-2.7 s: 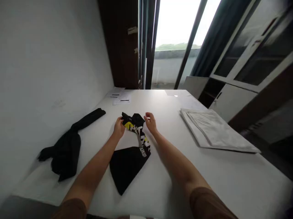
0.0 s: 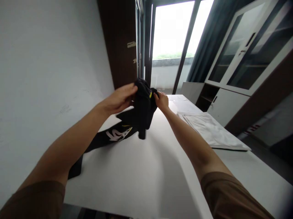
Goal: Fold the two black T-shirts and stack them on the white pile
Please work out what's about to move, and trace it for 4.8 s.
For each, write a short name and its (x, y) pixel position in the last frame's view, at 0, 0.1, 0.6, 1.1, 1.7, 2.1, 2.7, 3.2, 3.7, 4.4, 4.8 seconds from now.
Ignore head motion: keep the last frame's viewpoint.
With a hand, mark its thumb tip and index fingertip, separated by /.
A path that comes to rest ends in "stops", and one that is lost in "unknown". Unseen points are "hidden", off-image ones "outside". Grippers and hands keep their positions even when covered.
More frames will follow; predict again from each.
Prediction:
black printed T-shirt: (135, 119) (134, 132) (133, 145) (127, 151) (124, 146) (131, 147) (149, 165) (152, 163) (154, 163) (153, 164) (149, 164)
left hand: (129, 95)/(128, 97) (134, 108)/(134, 108) (129, 128)/(129, 127) (100, 135)/(98, 137) (132, 177)/(132, 170) (158, 162)/(153, 164) (127, 122)/(130, 121) (139, 117)/(140, 116) (142, 121)/(142, 122) (140, 118)/(140, 119) (127, 115)/(125, 117)
right hand: (156, 93)/(156, 97) (159, 101)/(159, 105) (165, 136)/(168, 133) (168, 130)/(168, 130) (154, 121)/(155, 119) (160, 129)/(161, 127) (161, 122)/(161, 120) (164, 118)/(165, 117) (172, 115)/(172, 115) (173, 117)/(174, 116) (171, 117)/(172, 118)

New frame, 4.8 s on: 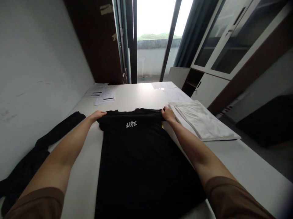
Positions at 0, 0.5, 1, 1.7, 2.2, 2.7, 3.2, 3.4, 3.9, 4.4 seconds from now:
black printed T-shirt: (142, 163) (145, 164) (141, 163) (139, 163) (136, 162) (133, 167) stops
left hand: (111, 113)/(108, 115) (108, 122)/(107, 122) (109, 124)/(109, 122) (105, 118)/(103, 116) (99, 113)/(98, 114) (117, 140)/(119, 134) (104, 161)/(108, 148) (110, 142)/(112, 136) (114, 120)/(110, 116) (100, 120)/(97, 119)
right hand: (163, 110)/(164, 110) (168, 110)/(169, 110) (165, 110)/(166, 110) (170, 115)/(170, 110) (153, 132)/(151, 127) (157, 149)/(155, 139) (156, 163)/(154, 149) (151, 140)/(149, 132) (140, 117)/(142, 112) (141, 114)/(142, 109)

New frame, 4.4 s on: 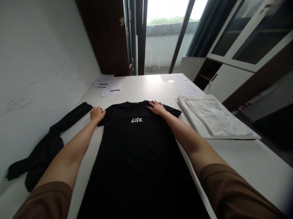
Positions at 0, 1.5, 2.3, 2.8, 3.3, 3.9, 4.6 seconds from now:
black printed T-shirt: (138, 159) (137, 155) (139, 152) (138, 150) (138, 154) (136, 151) (136, 151)
left hand: (106, 111)/(103, 111) (123, 106)/(124, 106) (142, 106)/(141, 103) (179, 151)/(179, 138) (177, 182)/(178, 161) (178, 197)/(183, 177) (147, 139)/(150, 133)
right hand: (148, 108)/(149, 103) (165, 106)/(167, 106) (173, 106)/(176, 104) (174, 107)/(170, 105) (169, 105)/(167, 104) (136, 116)/(133, 111) (148, 109)/(147, 107)

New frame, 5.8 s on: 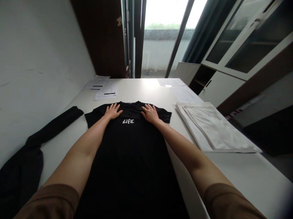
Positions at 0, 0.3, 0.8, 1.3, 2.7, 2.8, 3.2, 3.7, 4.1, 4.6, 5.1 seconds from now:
left hand: (122, 111)/(119, 105) (131, 120)/(131, 113) (133, 131)/(132, 122) (135, 140)/(134, 128) outside/(177, 200) outside/(179, 194) (175, 217)/(178, 188) outside/(181, 196) (150, 160)/(149, 148) (132, 122)/(131, 117) (120, 115)/(118, 110)
right hand: (141, 113)/(141, 108) (138, 121)/(138, 114) (138, 127)/(137, 119) (133, 125)/(129, 120) (150, 122)/(148, 115) (151, 122)/(149, 116) (157, 121)/(156, 116) (166, 119)/(166, 114) (149, 126)/(146, 119) unknown

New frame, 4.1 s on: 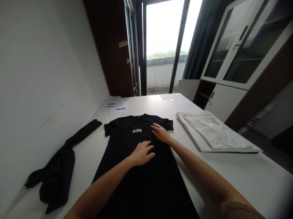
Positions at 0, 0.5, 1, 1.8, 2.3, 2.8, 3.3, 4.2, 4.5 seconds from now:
left hand: (155, 155)/(155, 147) (141, 129)/(139, 125) (130, 124)/(129, 121) (147, 137)/(146, 130) (144, 136)/(142, 129) (148, 134)/(145, 127) (141, 128)/(138, 123) (122, 126)/(120, 122) (130, 134)/(128, 128)

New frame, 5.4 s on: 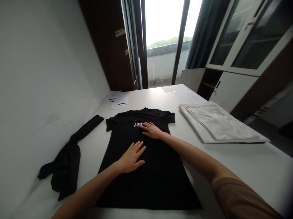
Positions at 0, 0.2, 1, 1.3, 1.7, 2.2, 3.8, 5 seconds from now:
black printed T-shirt: (142, 157) (142, 157) (142, 157) (142, 157) (142, 157) (142, 157) (138, 158) (131, 158)
left hand: (144, 162)/(146, 147) (150, 177)/(155, 160) (148, 179)/(155, 160) (149, 177)/(155, 160) (150, 174)/(157, 158) (185, 182)/(192, 178) (181, 196)/(182, 193) (148, 193)/(147, 191)
right hand: (143, 133)/(140, 126) (145, 124)/(144, 119) (139, 122)/(139, 118) (148, 115)/(149, 111) (167, 116)/(168, 113) (170, 118)/(174, 113) (166, 115)/(163, 114) (133, 113)/(134, 113)

